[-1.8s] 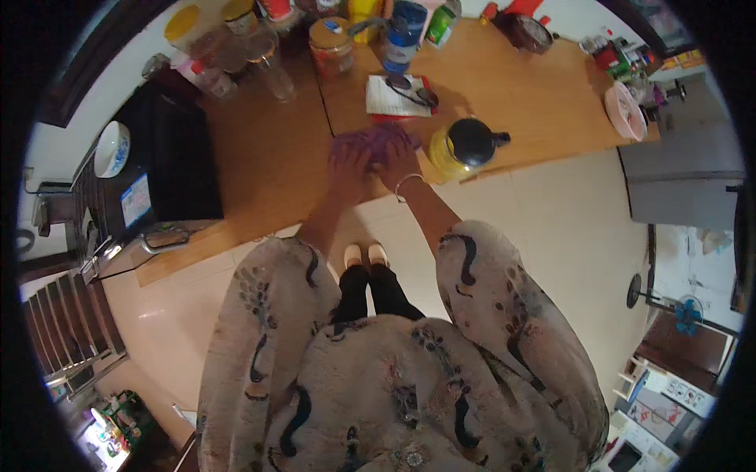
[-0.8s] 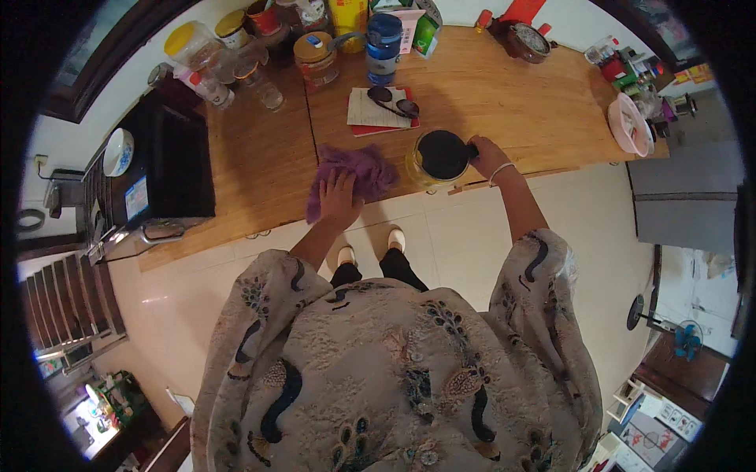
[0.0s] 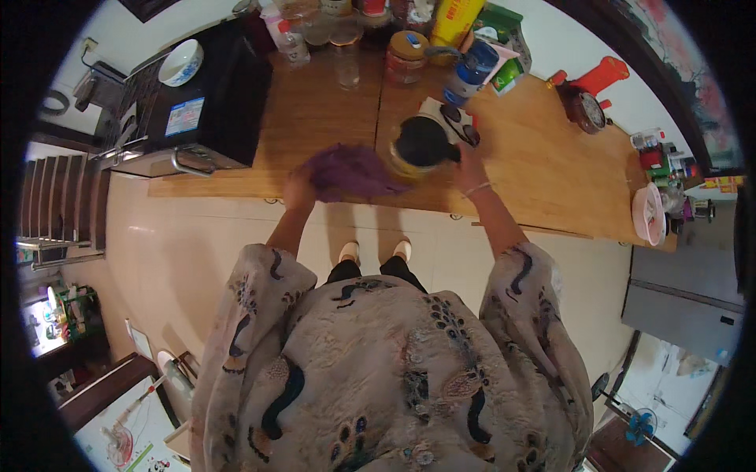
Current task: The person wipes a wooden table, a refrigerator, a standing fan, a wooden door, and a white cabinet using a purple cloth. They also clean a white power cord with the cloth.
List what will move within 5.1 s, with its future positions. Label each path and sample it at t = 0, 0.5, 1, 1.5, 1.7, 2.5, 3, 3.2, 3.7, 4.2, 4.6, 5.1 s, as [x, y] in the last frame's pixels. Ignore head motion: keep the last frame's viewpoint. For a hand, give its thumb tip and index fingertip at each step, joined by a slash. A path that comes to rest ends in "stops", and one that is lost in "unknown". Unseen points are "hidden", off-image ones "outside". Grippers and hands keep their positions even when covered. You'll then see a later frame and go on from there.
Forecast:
purple cloth: [352, 173] [326, 177] [323, 173] [430, 178] [424, 179] [529, 129] [562, 159] [544, 175] [503, 193] [570, 195] [604, 178] [585, 167]
glass pitcher with black lid: [419, 145] [334, 104] [329, 103] [329, 103] [329, 103] [329, 103] [329, 103] [329, 103] [329, 103] hidden hidden hidden
left hand: [311, 175]/[311, 165] [279, 180]/[281, 170] [308, 174]/[316, 164] [401, 181]/[416, 162] [386, 207]/[400, 182] [517, 143]/[518, 123] [548, 170]/[556, 156] [520, 181]/[532, 168] [471, 217]/[484, 193] [559, 201]/[566, 190] [596, 181]/[599, 172] [567, 173]/[573, 159]
right hand: [451, 164]/[456, 142] [368, 112]/[369, 102] [333, 188]/[341, 164] [430, 186]/[431, 173] [407, 200]/[412, 182] [517, 143]/[525, 132] [551, 182]/[561, 169] [525, 196]/[539, 184] [485, 216]/[497, 203] [559, 212]/[568, 204] [598, 193]/[603, 186] [578, 181]/[583, 172]

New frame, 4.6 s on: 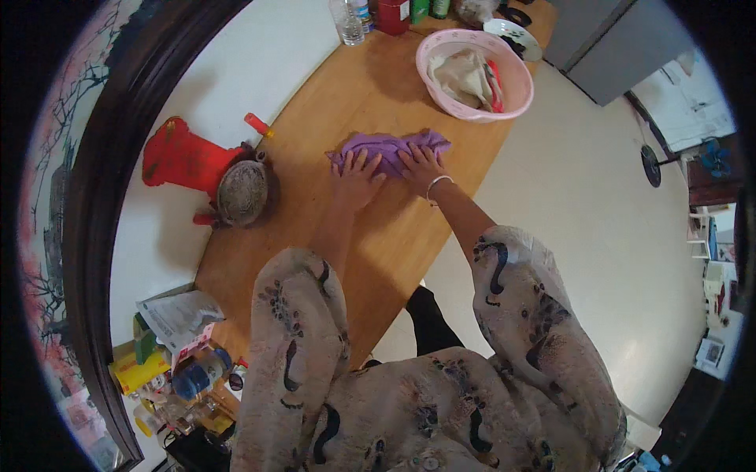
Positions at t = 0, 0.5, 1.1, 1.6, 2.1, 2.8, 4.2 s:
purple cloth: [387, 151] [353, 188] [373, 260] [422, 199] [503, 122] [534, 78] [581, 8]
left hand: [382, 177]/[375, 156] [346, 233]/[334, 207] [369, 303]/[357, 280] [422, 230]/[416, 207] [507, 155]/[499, 133] [543, 100]/[530, 81] [572, 2]/[569, 1]
right hand: [404, 176]/[401, 154] [366, 216]/[360, 194] [399, 282]/[386, 263] [437, 222]/[432, 201] [507, 131]/[501, 125] [549, 78]/[540, 72] [588, 6]/[582, 5]

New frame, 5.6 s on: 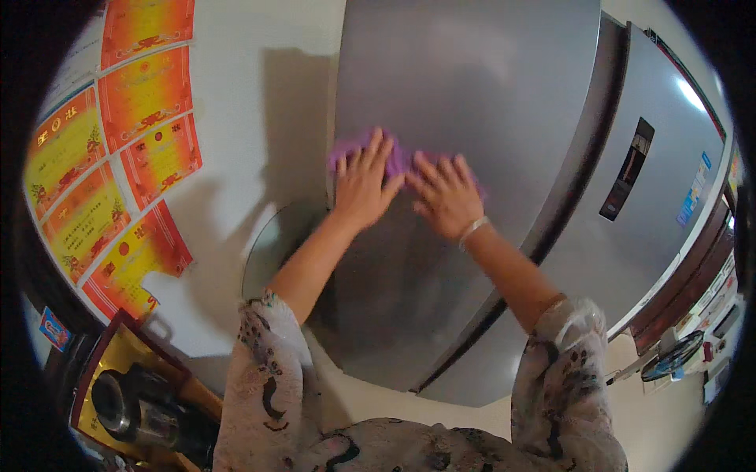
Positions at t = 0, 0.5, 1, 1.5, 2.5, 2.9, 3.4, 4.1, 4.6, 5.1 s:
purple cloth: [402, 168] [376, 266] [511, 97] [530, 204] [539, 281] [535, 274] [666, 167] [581, 306] [590, 263] [583, 264]
left hand: [399, 177]/[387, 139] [372, 281]/[367, 258] [506, 113]/[502, 80] [517, 224]/[522, 196] [536, 296]/[537, 265] [533, 295]/[538, 265] [663, 187]/[669, 154] [574, 321]/[578, 297] [576, 284]/[578, 258] [580, 284]/[576, 262]
right hand: [418, 204]/[410, 170] [385, 293]/[382, 263] [534, 128]/[531, 98] [562, 226]/[553, 211] [552, 303]/[553, 284] [545, 293]/[547, 276] [678, 187]/[684, 171] [596, 321]/[595, 309] [606, 275]/[611, 258] [600, 285]/[601, 267]

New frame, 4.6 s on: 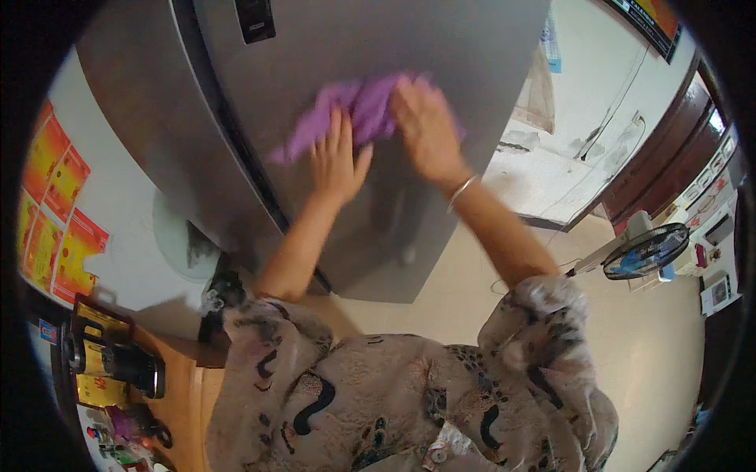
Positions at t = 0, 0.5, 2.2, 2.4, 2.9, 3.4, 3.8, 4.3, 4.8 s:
purple cloth: [364, 113] [362, 119] [454, 113] [480, 57] [409, 175] [469, 277] [562, 343] [603, 346] [622, 308]
left hand: [369, 148]/[342, 112] [377, 147]/[361, 119] [405, 106]/[411, 94] [414, 57]/[420, 38] [401, 185]/[407, 174] [431, 253]/[432, 246] [536, 318]/[536, 318] [597, 316]/[595, 318] [615, 295]/[613, 293]
right hand: [406, 125]/[394, 97] [406, 143]/[389, 115] [513, 134]/[516, 125] [532, 85]/[538, 73] [470, 190]/[469, 182] [497, 298]/[495, 296] [589, 356]/[587, 356] [626, 359]/[623, 358] [642, 320]/[641, 319]

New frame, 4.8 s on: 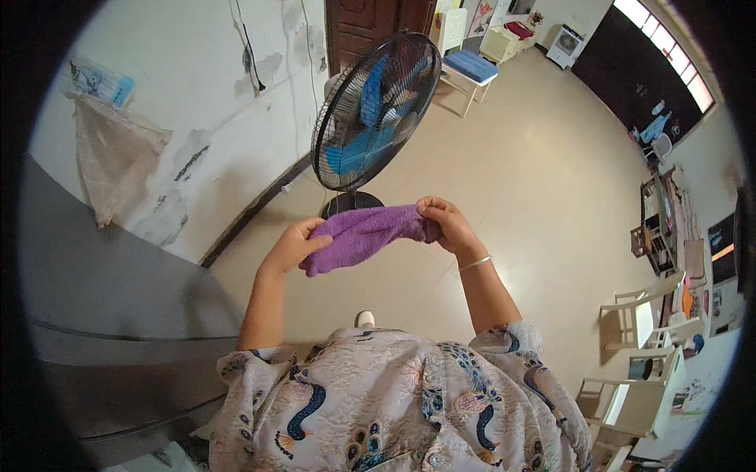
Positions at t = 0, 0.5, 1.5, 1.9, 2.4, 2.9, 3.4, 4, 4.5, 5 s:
purple cloth: [365, 235] [412, 171] [348, 37] [347, 82] [344, 88] [347, 83] [350, 72] [343, 126] [351, 125] [348, 96]
left hand: [332, 238]/[334, 231] [377, 176]/[378, 166] [302, 52]/[301, 52] [303, 120]/[301, 120] [308, 52]/[292, 55] [369, 32]/[353, 33] [397, 29]/[382, 23] [435, 52]/[425, 50] [436, 53]/[426, 53] [420, 57]/[431, 43]
right hand: [422, 208]/[420, 210] [461, 154]/[458, 154] [377, 15]/[373, 16] [354, 68]/[346, 73] [359, 83]/[351, 89] [356, 80]/[342, 84] [351, 67]/[342, 67] [344, 115]/[335, 127] [353, 125]/[349, 129] [344, 94]/[335, 89]

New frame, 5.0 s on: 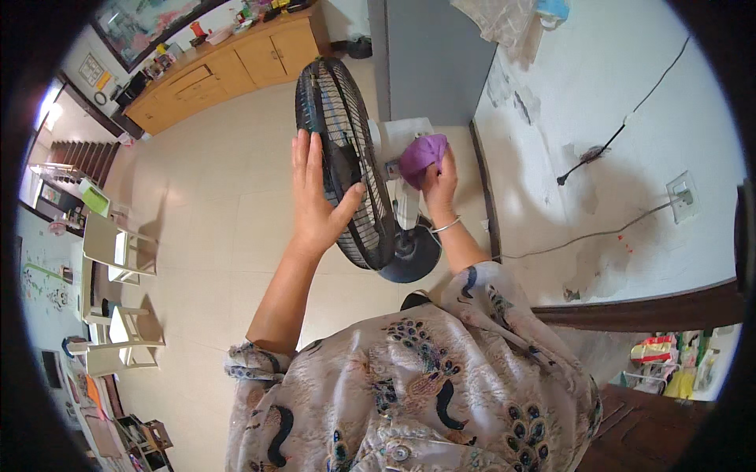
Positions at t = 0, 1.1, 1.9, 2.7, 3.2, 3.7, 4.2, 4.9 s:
purple cloth: [422, 158] [306, 65] [332, 183] [335, 140] [331, 88] [326, 81] [365, 99] [386, 190]
left hand: [353, 185]/[314, 135] [336, 193]/[285, 161] [313, 194]/[303, 176] [346, 155]/[333, 140] [332, 105]/[323, 84] [328, 82]/[330, 72] [362, 106]/[364, 104] [383, 185]/[390, 180]
right hand: [431, 161]/[433, 142] [320, 78]/[304, 58] [363, 190]/[330, 164] [371, 116]/[377, 84] [360, 142]/[376, 88] [363, 159]/[382, 98] [363, 154]/[396, 93] [347, 155]/[408, 96]

